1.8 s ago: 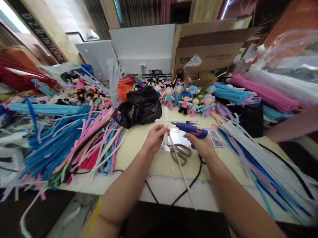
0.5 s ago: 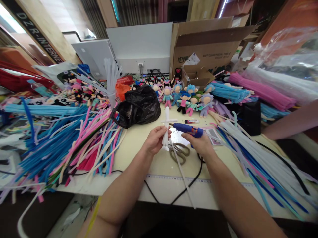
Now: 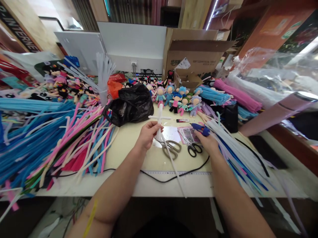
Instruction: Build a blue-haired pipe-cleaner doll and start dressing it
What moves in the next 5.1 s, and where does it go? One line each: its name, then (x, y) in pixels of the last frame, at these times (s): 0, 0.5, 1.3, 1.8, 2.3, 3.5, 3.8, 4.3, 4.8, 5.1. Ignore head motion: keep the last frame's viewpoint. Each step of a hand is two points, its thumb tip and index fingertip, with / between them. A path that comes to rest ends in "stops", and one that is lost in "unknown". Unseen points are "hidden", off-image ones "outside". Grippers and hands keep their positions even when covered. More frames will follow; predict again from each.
blue hot glue gun: (201, 129) (203, 132) (202, 137) stops
white pipe-cleaner doll frame: (160, 120) (158, 122) (155, 119) (149, 118) (148, 115) (155, 122) (156, 122) (159, 123) stops
left hand: (162, 124)/(159, 126) (161, 124)/(159, 125) (157, 122)/(154, 123) (151, 119)/(149, 121) (151, 120)/(147, 120) (154, 125)/(151, 125) (156, 125)/(153, 126) (158, 126)/(155, 127) (159, 125)/(156, 126) (158, 123)/(156, 126)
right hand: (196, 131)/(198, 127) (197, 137)/(201, 133) (199, 153)/(204, 147) unknown

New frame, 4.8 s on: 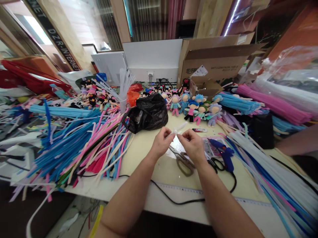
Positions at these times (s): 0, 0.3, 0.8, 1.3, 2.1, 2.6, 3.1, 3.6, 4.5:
right hand: (179, 135)/(183, 140) (179, 135)/(183, 140) (178, 135)/(183, 140) (179, 135)/(183, 140) (180, 135)/(184, 141) (180, 136)/(185, 141) (177, 135)/(178, 141) (178, 134)/(177, 134) (184, 133)/(185, 133)

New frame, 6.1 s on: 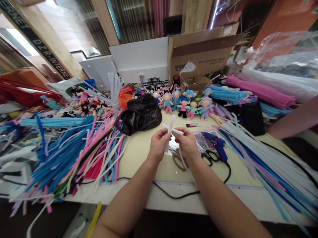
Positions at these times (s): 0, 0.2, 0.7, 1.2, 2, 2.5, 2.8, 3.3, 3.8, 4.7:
left hand: (171, 133)/(170, 132) (172, 135)/(171, 133) (173, 134)/(172, 133) (173, 135)/(172, 134) (171, 135)/(173, 134) (170, 133)/(172, 138) (171, 134)/(172, 137) (173, 135)/(171, 136) (175, 136)/(173, 133) (169, 136)/(169, 135)

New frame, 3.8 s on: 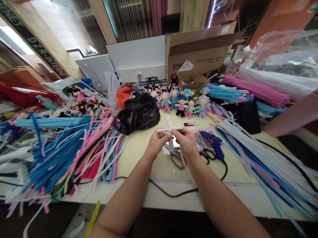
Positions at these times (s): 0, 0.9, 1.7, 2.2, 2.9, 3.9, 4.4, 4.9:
left hand: (172, 135)/(170, 132) (167, 135)/(167, 134) (167, 134)/(166, 128) (167, 134)/(163, 125) (167, 134)/(163, 127) (171, 136)/(166, 133) stops

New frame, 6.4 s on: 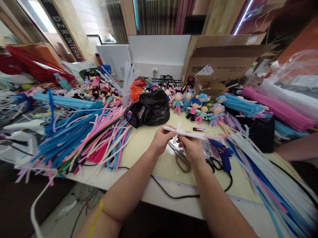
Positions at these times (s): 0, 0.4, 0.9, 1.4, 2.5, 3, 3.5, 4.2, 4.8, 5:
white pipe-cleaner doll frame: (178, 132) (178, 131) (179, 132) (186, 132) (179, 131) stops
left hand: (178, 133)/(174, 130) (178, 132)/(174, 130) (177, 133)/(176, 131) (179, 133)/(174, 125) (179, 133)/(177, 130) (179, 135)/(181, 135) (178, 132)/(179, 133) (179, 134)/(175, 133) (177, 135)/(178, 129) (176, 130)/(177, 133)
right hand: (178, 134)/(178, 135) (178, 135)/(179, 134) (181, 133)/(180, 135) (186, 131)/(186, 133) (180, 133)/(181, 137) (182, 131)/(183, 137) (182, 133)/(181, 134) (181, 133)/(180, 136) (184, 131)/(184, 134) (183, 131)/(182, 134)

